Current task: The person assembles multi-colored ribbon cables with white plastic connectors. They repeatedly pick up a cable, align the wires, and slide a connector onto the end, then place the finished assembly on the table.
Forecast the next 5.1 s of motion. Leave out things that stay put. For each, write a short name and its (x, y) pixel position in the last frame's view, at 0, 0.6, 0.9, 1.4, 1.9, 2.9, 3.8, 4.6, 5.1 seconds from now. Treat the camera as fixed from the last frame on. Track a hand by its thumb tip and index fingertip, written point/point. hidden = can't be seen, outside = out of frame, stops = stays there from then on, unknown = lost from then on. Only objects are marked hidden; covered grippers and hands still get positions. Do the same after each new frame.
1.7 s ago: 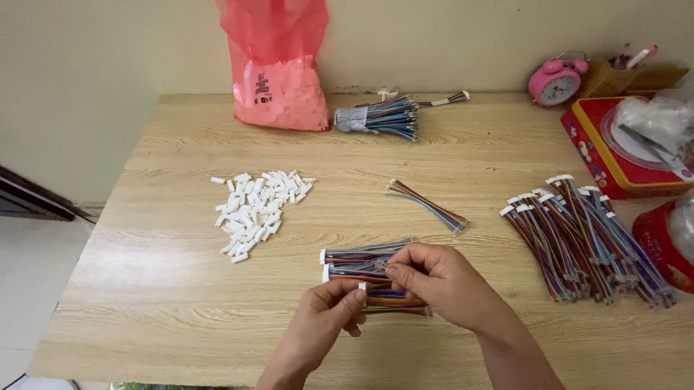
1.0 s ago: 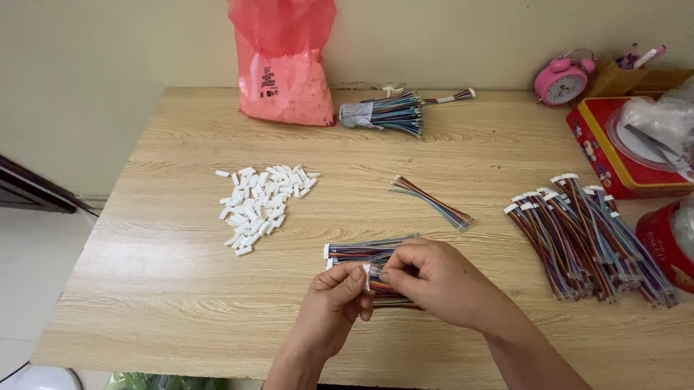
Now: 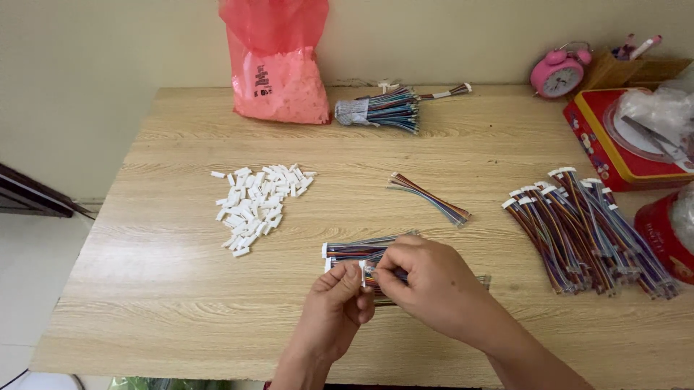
multi-colored ribbon cable: (407, 278) (408, 279) (400, 274) (400, 274) (407, 274) (408, 276) (401, 275) (389, 282) (387, 279)
white plastic connector: (362, 271) (365, 267) (364, 269) (365, 270) (371, 271) (372, 273) (364, 274) (352, 275) (346, 274)
left hand: (353, 266)/(360, 279) (361, 269)/(373, 270) (361, 273)/(371, 273) (363, 274)/(373, 273) (370, 279)/(375, 274) (367, 274)/(376, 273) (361, 273)/(371, 273) (347, 270)/(357, 272) (345, 273)/(352, 272)
right hand: (380, 276)/(391, 276) (380, 275)/(394, 276) (378, 277)/(391, 280) (379, 276)/(393, 280) (386, 280)/(396, 277) (381, 282)/(398, 289) (379, 277)/(387, 277) (362, 274)/(370, 276) (376, 260)/(382, 263)

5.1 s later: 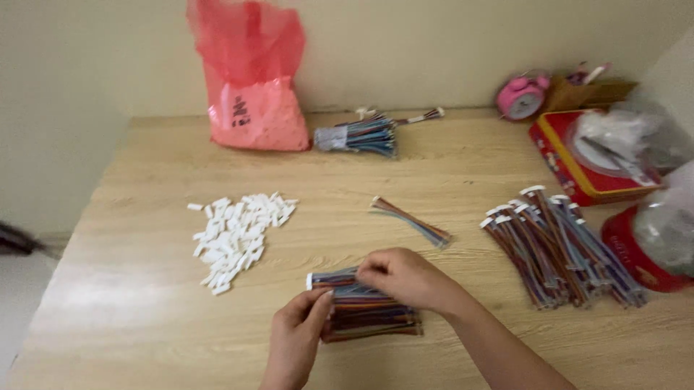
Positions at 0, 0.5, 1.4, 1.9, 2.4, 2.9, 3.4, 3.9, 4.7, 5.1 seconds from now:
white plastic connector: (330, 298) (316, 300) hidden hidden hidden hidden hidden hidden hidden hidden
multi-colored ribbon cable: (412, 221) (422, 218) (320, 265) (325, 265) (328, 261) (332, 260) (357, 268) (357, 277) (380, 282) (384, 287)
left hand: (329, 297)/(336, 295) (330, 302)/(321, 282) (369, 267)/(383, 273) (360, 270)/(375, 269) (369, 273)/(382, 275) (354, 268)/(360, 274) (306, 256)/(315, 256) (329, 263)/(336, 270) (354, 277)/(363, 275) (352, 281)/(358, 277)
right hand: (359, 283)/(365, 285) (435, 241)/(449, 237) (384, 274)/(380, 270) (387, 272)/(386, 273) (392, 270)/(391, 275) (395, 274)/(396, 279) (419, 274)/(417, 276) (406, 267)/(421, 240) (364, 281)/(361, 281) (369, 284)/(367, 288)

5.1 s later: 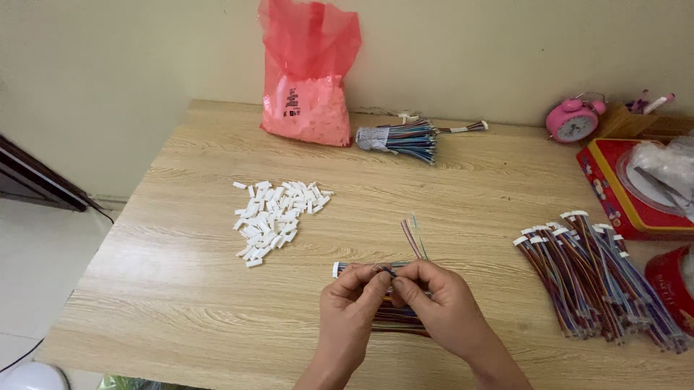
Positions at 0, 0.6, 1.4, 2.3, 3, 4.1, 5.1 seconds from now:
multi-colored ribbon cable: (421, 286) (430, 289) (431, 292) (414, 291) (427, 287) (416, 290) (436, 292)
white plastic connector: hidden hidden hidden hidden hidden (250, 256) (370, 287)
left hand: (384, 278)/(391, 275) (378, 279)/(382, 282) (361, 273)/(384, 284) (374, 278)/(384, 280) (377, 274)/(381, 281) (262, 262)/(257, 257) (362, 288)/(372, 274)
right hand: (399, 284)/(396, 288) (394, 288)/(397, 286) (398, 288)/(402, 292) (387, 287)/(378, 291) (395, 283)/(389, 280) (384, 286)/(385, 296) (392, 299)/(398, 307)

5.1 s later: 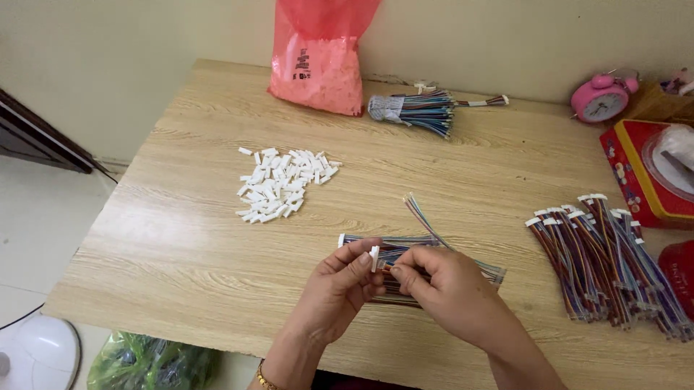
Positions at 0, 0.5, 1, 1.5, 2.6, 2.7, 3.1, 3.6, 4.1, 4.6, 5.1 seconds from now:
multi-colored ribbon cable: (442, 265) (447, 266) (451, 262) (455, 261) (458, 261) (460, 261) (458, 262) (456, 263) (451, 259) (452, 262) (445, 262)
white plastic connector: (375, 258) (376, 259) (376, 257) (377, 257) (379, 262) stops
left hand: (367, 258)/(377, 245) (367, 258)/(379, 246) (373, 263)/(378, 248) (372, 259)/(383, 247) (376, 267)/(381, 254) (375, 265)/(383, 255) (376, 265)/(384, 251) (380, 269)/(385, 256) (379, 271)/(384, 256) (378, 270)/(386, 257) (380, 273)/(388, 259)
right hand: (397, 270)/(403, 278) (392, 273)/(401, 279) (396, 273)/(405, 278) (395, 272)/(409, 277) (400, 275)/(415, 282) (399, 278)/(417, 285) (400, 274)/(410, 278) (400, 277)/(409, 278) (399, 278)/(411, 279) (403, 276)/(407, 278) (395, 278)/(402, 282)

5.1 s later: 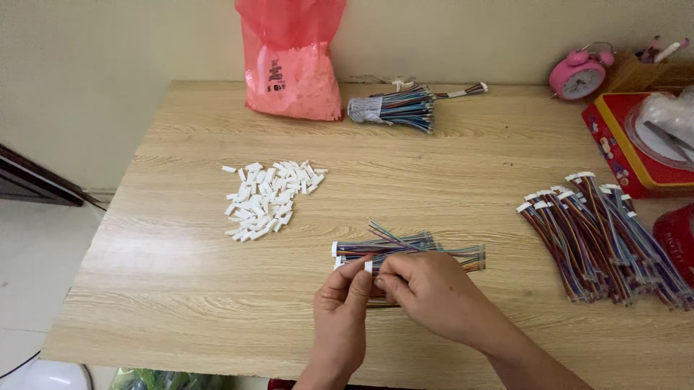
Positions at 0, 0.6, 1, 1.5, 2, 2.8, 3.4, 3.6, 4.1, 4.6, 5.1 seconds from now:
multi-colored ribbon cable: (429, 258) (427, 264) (425, 264) (378, 260) (389, 246) (381, 235) (374, 238) (368, 238) (397, 257) (408, 258) (410, 262)
white plastic connector: (369, 268) (365, 270) (367, 269) (315, 255) hidden hidden hidden hidden hidden hidden hidden
left hand: (367, 275)/(375, 261) (356, 269)/(367, 259) (364, 274)/(370, 261) (310, 258)/(315, 243) (353, 254)/(349, 236) (414, 246)/(418, 240) (411, 248)/(414, 244) (404, 245)/(410, 244) (359, 236)/(368, 244) (391, 254)/(398, 256) (376, 251)/(384, 250)
right hand: (380, 280)/(389, 282) (376, 277)/(382, 279) (375, 277)/(384, 277) (431, 251)/(427, 238) (429, 240)/(425, 250) (438, 243)/(427, 247) (424, 251)/(420, 253) (423, 248)/(415, 249) (457, 255)/(450, 257) (404, 261)/(400, 250) (401, 262)/(402, 264)

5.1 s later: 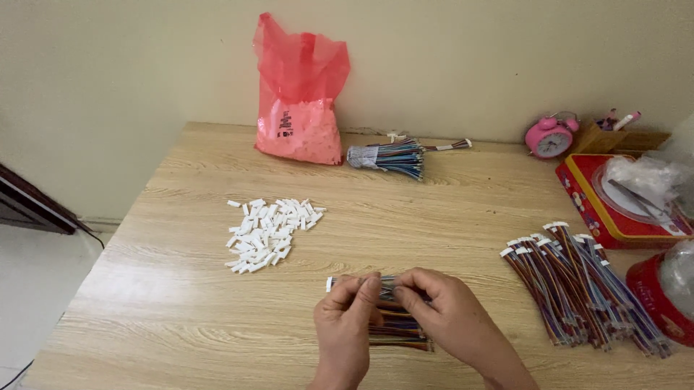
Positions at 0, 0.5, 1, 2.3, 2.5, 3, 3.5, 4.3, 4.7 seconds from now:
left hand: (375, 283)/(382, 282) (379, 286)/(384, 285) (379, 282)/(385, 284) (373, 278)/(383, 281) (371, 276)/(385, 284) (372, 279)/(382, 284) (381, 286)/(389, 286) (386, 292)/(385, 294) (382, 286)/(385, 284)

